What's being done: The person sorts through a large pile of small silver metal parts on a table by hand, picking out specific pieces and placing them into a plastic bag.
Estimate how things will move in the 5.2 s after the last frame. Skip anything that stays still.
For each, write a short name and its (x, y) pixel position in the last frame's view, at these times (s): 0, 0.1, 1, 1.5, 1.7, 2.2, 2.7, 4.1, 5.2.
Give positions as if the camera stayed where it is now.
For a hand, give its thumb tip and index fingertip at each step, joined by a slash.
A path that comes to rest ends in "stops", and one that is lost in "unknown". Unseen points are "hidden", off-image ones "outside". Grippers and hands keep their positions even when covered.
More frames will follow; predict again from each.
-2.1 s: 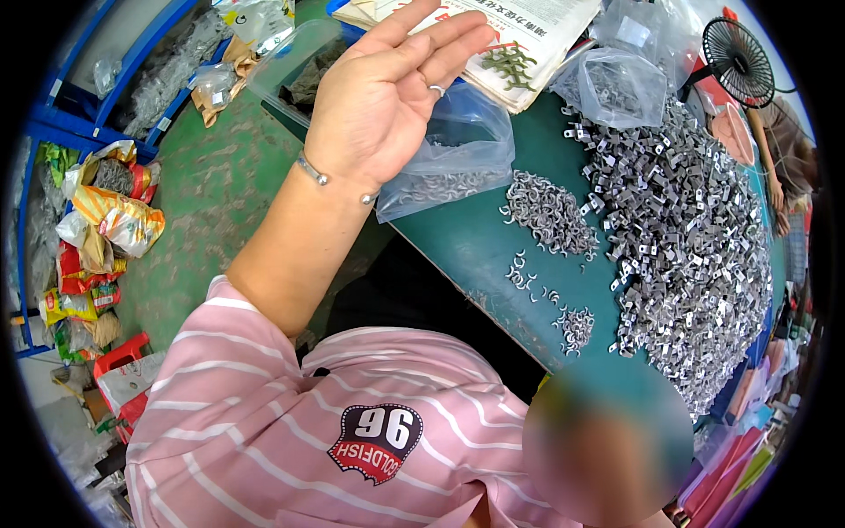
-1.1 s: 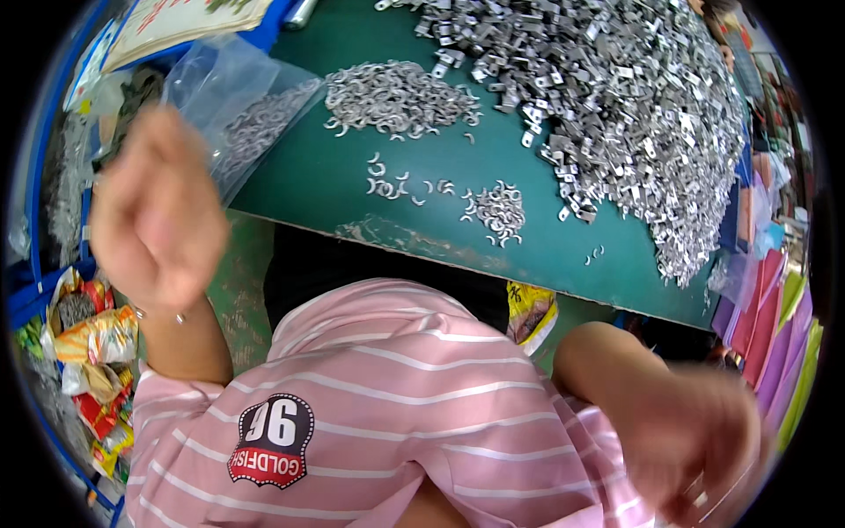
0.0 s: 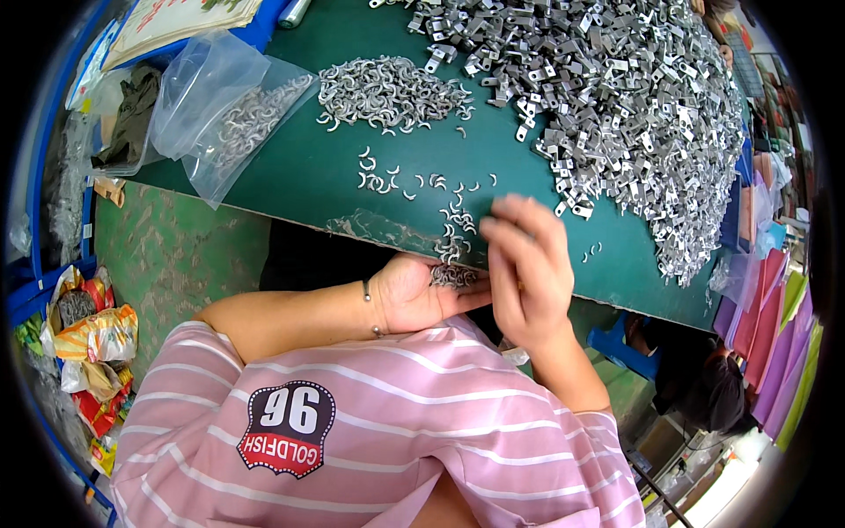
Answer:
small handful of curved silver clips: (453, 273) (450, 273) (440, 277) (440, 277) (440, 276) stops
left hand: (457, 229)/(492, 238) (455, 226)/(489, 231) (452, 233)/(482, 242) (448, 229)/(483, 242) (451, 231)/(485, 244) (450, 232)/(483, 245) (449, 235)/(485, 250) (449, 233)/(485, 247) (442, 225)/(475, 237)
right hand: (493, 248)/(490, 223) (480, 211)/(483, 178) (458, 194)/(454, 174) (444, 188)/(444, 177) (464, 196)/(462, 185) (475, 235)/(476, 223) (501, 235)/(496, 215) (486, 222)/(490, 211) (423, 207)/(413, 193)

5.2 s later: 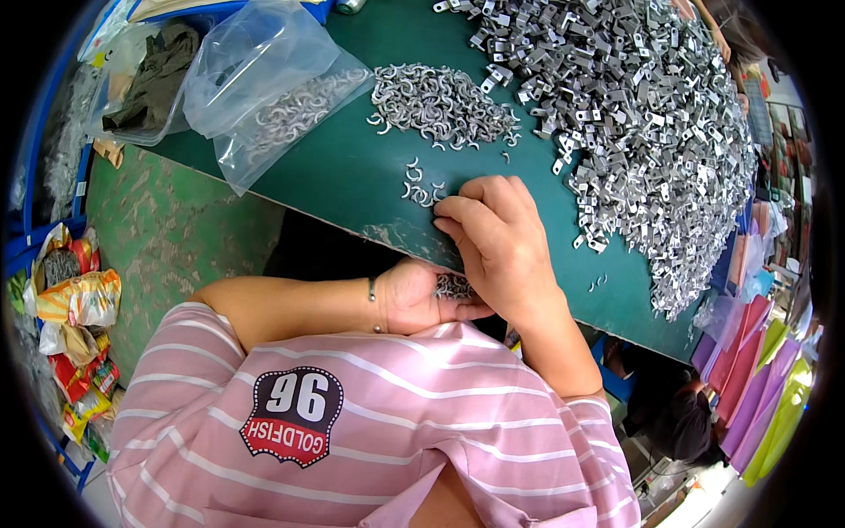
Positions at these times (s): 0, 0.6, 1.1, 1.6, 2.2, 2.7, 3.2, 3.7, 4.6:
left hand: (462, 238)/(491, 253) (466, 244)/(496, 259) (464, 242)/(493, 251) (467, 267)/(486, 282) (471, 264)/(482, 281) (467, 263)/(472, 277) stops
right hand: (454, 222)/(450, 209) (488, 262)/(480, 220) (440, 235)/(408, 198) (529, 232)/(521, 206) (494, 242)/(496, 230) (474, 250)/(479, 236) (467, 231)/(467, 220) (498, 254)/(500, 237) (491, 225)/(488, 206)

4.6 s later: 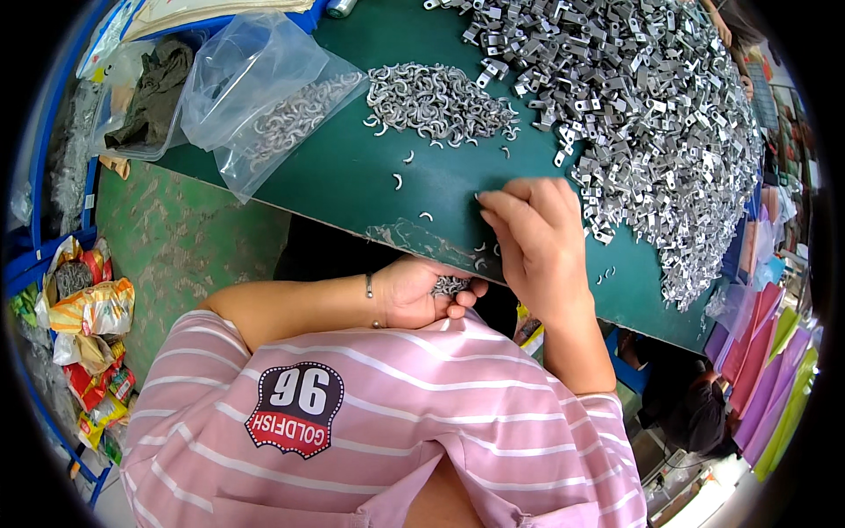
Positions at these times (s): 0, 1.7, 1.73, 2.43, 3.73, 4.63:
small handful of curved silver clips: (450, 285) (453, 286) (452, 286) (454, 285) (439, 284) (498, 16)
left hand: (475, 258)/(484, 269) (479, 258)/(483, 271) (479, 259)/(483, 271) (480, 259)/(486, 270) (453, 239)/(485, 254) outside
right hand: (496, 221)/(492, 202) (498, 231)/(485, 211) (494, 232)/(481, 211) (509, 228)/(501, 202) (468, 308)/(458, 285) (502, 2)/outside

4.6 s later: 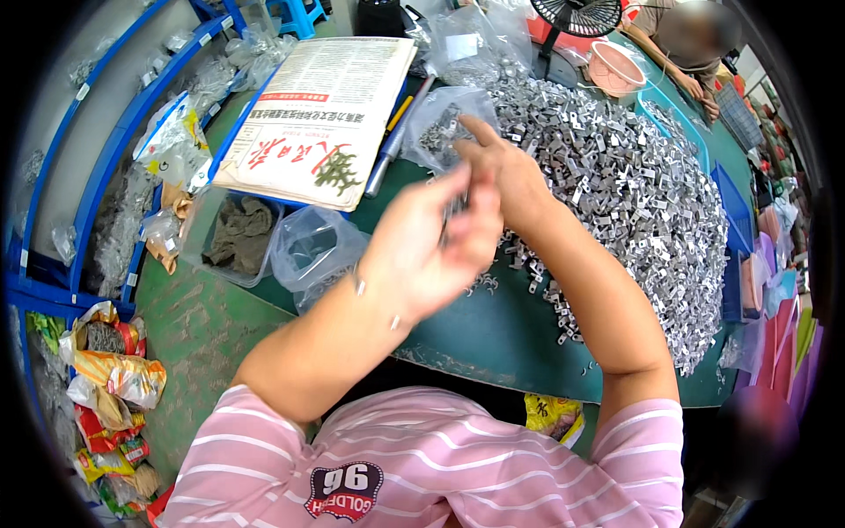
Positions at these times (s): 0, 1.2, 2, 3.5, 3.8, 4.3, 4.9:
few curved silver clips: hidden hidden hidden (444, 312) (447, 314) (469, 397) (476, 393)
left hand: (458, 169)/(476, 174) (437, 301)/(449, 267) (448, 334)/(459, 319) (440, 307)/(456, 294) (446, 315)/(463, 303) (469, 384)/(489, 388) (473, 376)/(495, 379)
right hand: (473, 174)/(455, 140) (478, 364)/(475, 318) (489, 340)/(491, 318) (498, 334)/(498, 324) (504, 349)/(504, 336) (507, 361)/(512, 351) (496, 352)/(501, 346)

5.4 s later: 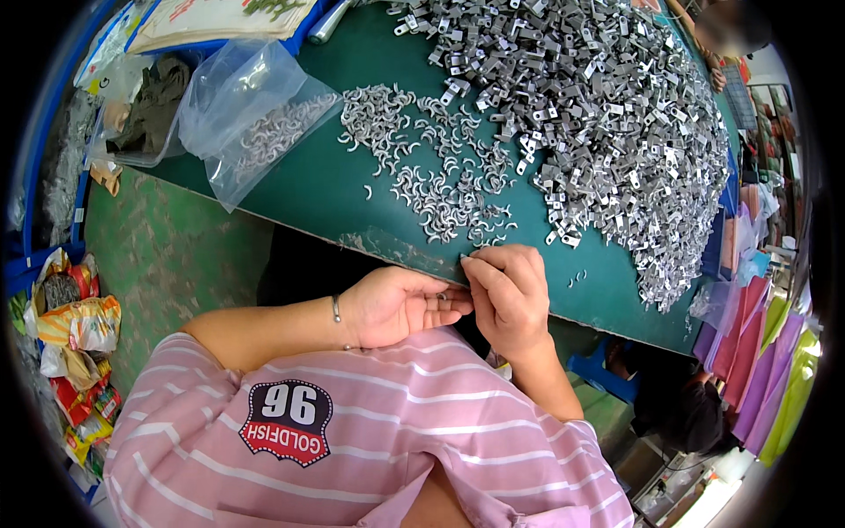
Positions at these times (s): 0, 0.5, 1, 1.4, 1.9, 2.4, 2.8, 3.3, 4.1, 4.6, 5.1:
right hand: (473, 273)/(475, 259) (465, 266)/(469, 253) (478, 277)/(483, 265) (453, 295)/(460, 284) (448, 255)/(444, 238) (491, 263)/(498, 253) (463, 279)/(468, 269) (439, 220)/(434, 208) (451, 244)/(435, 223) (460, 241)/(454, 219) (461, 238)/(455, 223)

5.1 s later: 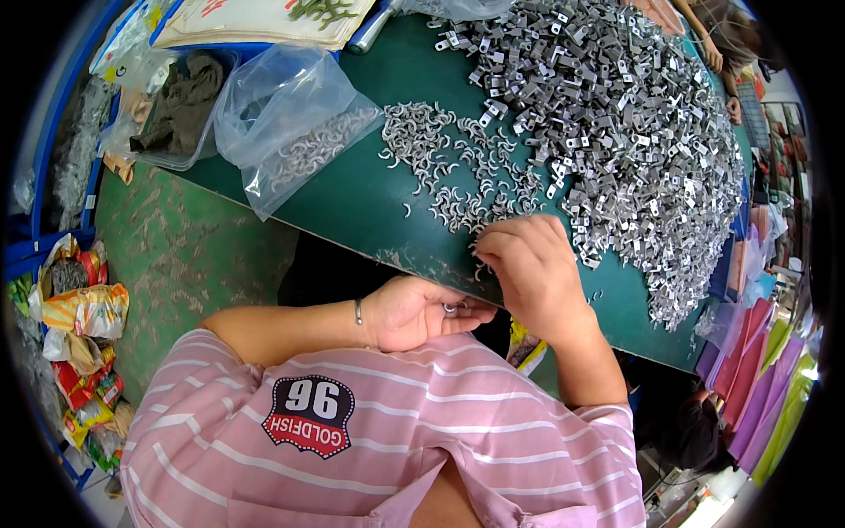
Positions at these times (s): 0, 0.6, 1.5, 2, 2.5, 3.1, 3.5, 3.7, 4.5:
curved silver clip: hidden (516, 262) (538, 256) (539, 268) (599, 293) stops
curved silver clip: hidden hidden hidden hidden (521, 227) (508, 283) (505, 278) hidden hidden
right hand: (491, 258)/(487, 244) (520, 268)/(535, 246) (536, 271)/(543, 260) (540, 274)/(550, 272) (530, 246)/(532, 234) (517, 288)/(525, 283) (512, 280)/(524, 281) (489, 316)/(490, 305) (479, 271)/(481, 253)

